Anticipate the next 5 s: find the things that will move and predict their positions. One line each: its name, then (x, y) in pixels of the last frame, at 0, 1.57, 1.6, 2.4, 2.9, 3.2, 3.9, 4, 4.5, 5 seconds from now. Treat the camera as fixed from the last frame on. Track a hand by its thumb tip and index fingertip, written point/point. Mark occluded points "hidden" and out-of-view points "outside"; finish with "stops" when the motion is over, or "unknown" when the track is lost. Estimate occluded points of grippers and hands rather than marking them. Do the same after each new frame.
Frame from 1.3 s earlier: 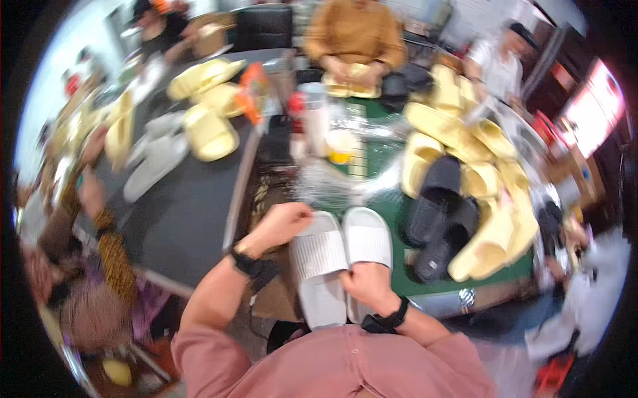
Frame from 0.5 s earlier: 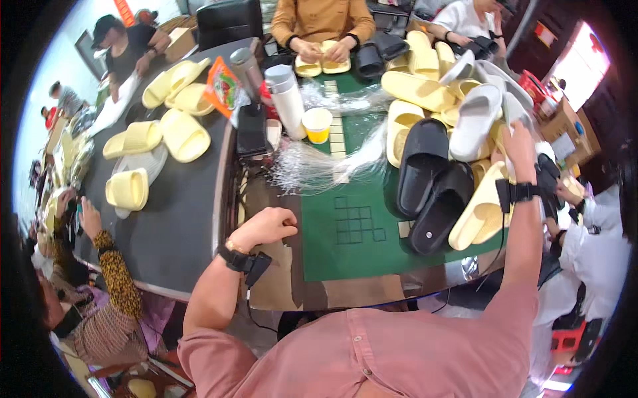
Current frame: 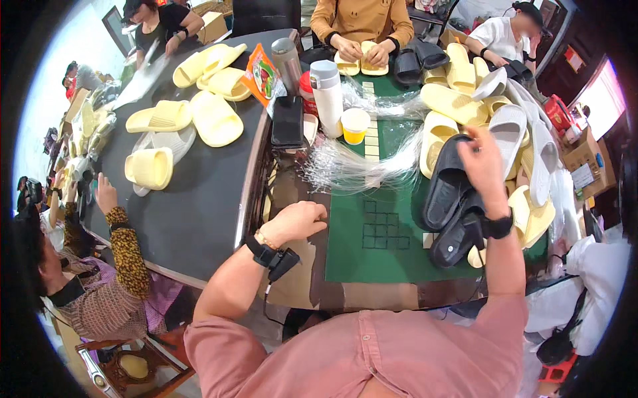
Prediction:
left hand: (322, 225)/(322, 217) (320, 212)/(317, 204) (320, 212)/(317, 204) (319, 215)/(317, 207) (320, 216)/(317, 207) (320, 215)/(318, 206) (319, 216)/(315, 208) (319, 217)/(316, 209) (321, 214)/(317, 205) (222, 140)/(222, 139)
right hand: (462, 145)/(468, 129) (314, 87)/(335, 72) (314, 86)/(336, 72) (320, 100)/(340, 79) (320, 92)/(342, 75) (320, 98)/(337, 79) (316, 95)/(334, 75) (315, 95)/(333, 74) (344, 103)/(348, 97) (371, 222)/(368, 230)

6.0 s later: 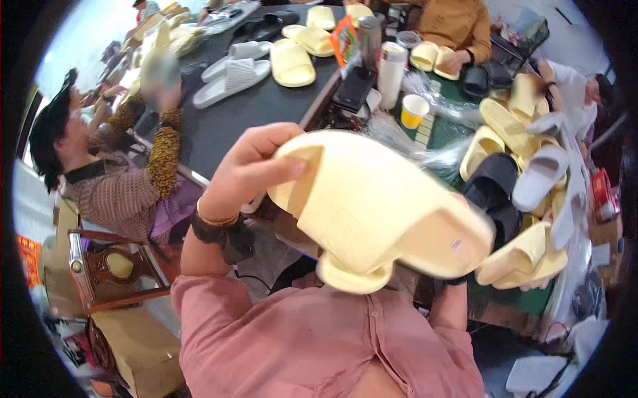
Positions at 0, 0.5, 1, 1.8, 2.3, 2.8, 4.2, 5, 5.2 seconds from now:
yellow slipper (right foot): (384, 204) (413, 221) (415, 227) (399, 234) (396, 229) stops
yellow slipper (left foot): (354, 271) (354, 271) (388, 243) (359, 219) (353, 227) stops
clear plastic loop tie: hidden hidden hidden (370, 235) (384, 244) (394, 235) hidden hidden hidden
left hand: (301, 167)/(312, 153) (387, 195)/(385, 170) (370, 252)/(383, 214) (356, 245)/(364, 239) (378, 249)/(375, 245) (374, 245)/(374, 240) outside (172, 374)/(189, 361) (179, 367)/(196, 356)
right hand: (466, 207)/(450, 200) (424, 242)/(426, 225) (430, 239)/(436, 220) (417, 241)/(424, 229) (388, 251)/(387, 239) (418, 225)/(417, 223) (425, 202)/(431, 197) (427, 199)/(430, 196) (426, 197)/(428, 195)

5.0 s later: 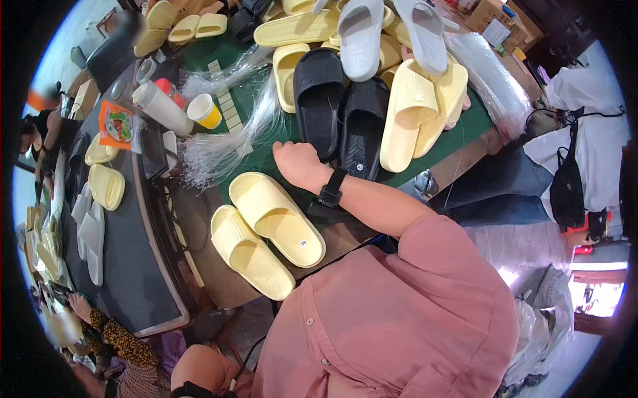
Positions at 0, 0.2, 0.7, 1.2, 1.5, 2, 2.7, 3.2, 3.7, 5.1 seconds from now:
clear plastic loop tie: hidden hidden hidden hidden hidden hidden (272, 222) (273, 227) (254, 210) (298, 276)
left hand: outside outside outside outside outside (280, 396)/(284, 377) (262, 257)/(258, 240) (266, 235)/(264, 227) (227, 225)/(223, 222) (281, 308)/(274, 309)
right hand: (284, 158)/(284, 153) (281, 157)/(282, 153) (279, 157)/(280, 153) (278, 156)/(280, 156) (279, 155)/(280, 150) (281, 158)/(283, 153) (286, 173)/(289, 174) (284, 237)/(285, 232) (284, 201)/(283, 198) (309, 243)/(311, 238)

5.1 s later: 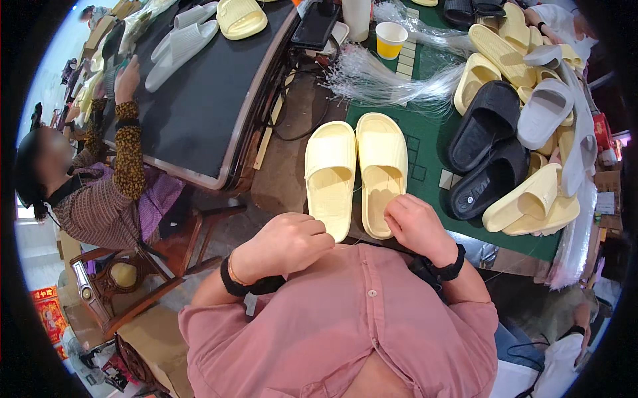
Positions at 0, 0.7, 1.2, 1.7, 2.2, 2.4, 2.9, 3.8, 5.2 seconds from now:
clear plastic loop tie: (361, 237) (360, 190) (368, 165) (355, 132) (365, 124) (363, 125) (358, 125) (359, 129) (369, 131)
left hand: (323, 251)/(317, 247) (326, 208)/(323, 208) (324, 176)/(324, 168) (317, 129)/(313, 123) (330, 128)/(327, 125) (329, 129)/(327, 127) (351, 129)/(351, 117) (352, 130)/(351, 129) (362, 134)/(361, 131)
right hand: (389, 218)/(394, 216) (391, 202)/(388, 192) (412, 171)/(411, 163) (394, 132)/(395, 123) (399, 131)/(397, 120) (399, 132)/(398, 120) (369, 126)/(368, 121) (368, 134)/(370, 133) (373, 135)/(374, 134)

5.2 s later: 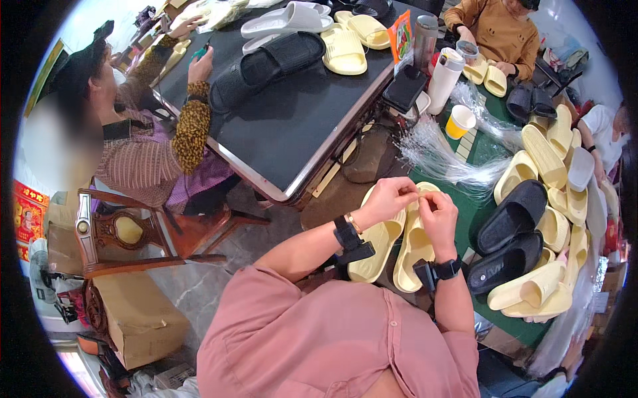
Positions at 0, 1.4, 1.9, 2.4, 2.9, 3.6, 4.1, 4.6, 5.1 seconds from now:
yellow slipper (right foot): (417, 239) (418, 214) (538, 216) (566, 226) stops
yellow slipper (left foot): (377, 239) (393, 216) (535, 191) (555, 173) stops
black slipper (left foot): (242, 82) (295, 78) (373, 143) (418, 184) (425, 252) (417, 210) (402, 219) (398, 216) (400, 208)
black slipper (right foot): (289, 54) (319, 69) (398, 155) (417, 259) (466, 193) (522, 215) (441, 227) (432, 228) (440, 222)
left hand: (414, 195)/(413, 192) (251, 100)/(253, 95) (292, 152)/(301, 146) (385, 225)/(390, 221) (414, 260)/(423, 230) (368, 188)/(369, 181) (416, 168)/(415, 148) (385, 207)/(391, 181) (438, 268)/(441, 263)
right hand: (422, 199)/(424, 198) (394, 217)/(399, 225) (531, 203)/(527, 217) (427, 228)/(442, 213) (480, 207)/(479, 203) (517, 220)/(515, 216) (457, 226)/(465, 235) (447, 233)/(458, 239) (450, 227)/(439, 236)

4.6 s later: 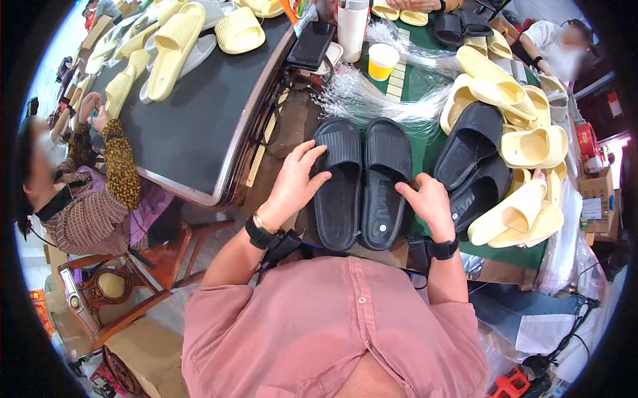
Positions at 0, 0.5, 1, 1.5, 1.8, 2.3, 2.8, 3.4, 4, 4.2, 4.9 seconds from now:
clear plastic loop tie: hidden (391, 204) (383, 156) (395, 182) (394, 187) (380, 205) (357, 258) (348, 239) (359, 206) (357, 199) (364, 155)
left hand: (325, 176)/(322, 147) (399, 225)/(401, 218) (395, 184)/(400, 191) (380, 208)/(383, 187) (382, 198)/(382, 174) (348, 202)/(351, 191) (333, 256)/(335, 248) (327, 224)/(326, 216) (334, 201)/(337, 188) (331, 190)/(332, 181) (316, 126)/(310, 127)
right hand: (402, 183)/(418, 186) (393, 182)/(386, 193) (396, 213)/(391, 211) (428, 175)/(413, 185) (428, 178)/(414, 190) (414, 193)/(397, 203) (381, 246)/(379, 264) (364, 248)/(369, 267) (374, 205)/(375, 223) (374, 189)/(373, 207) (407, 161)/(408, 172)

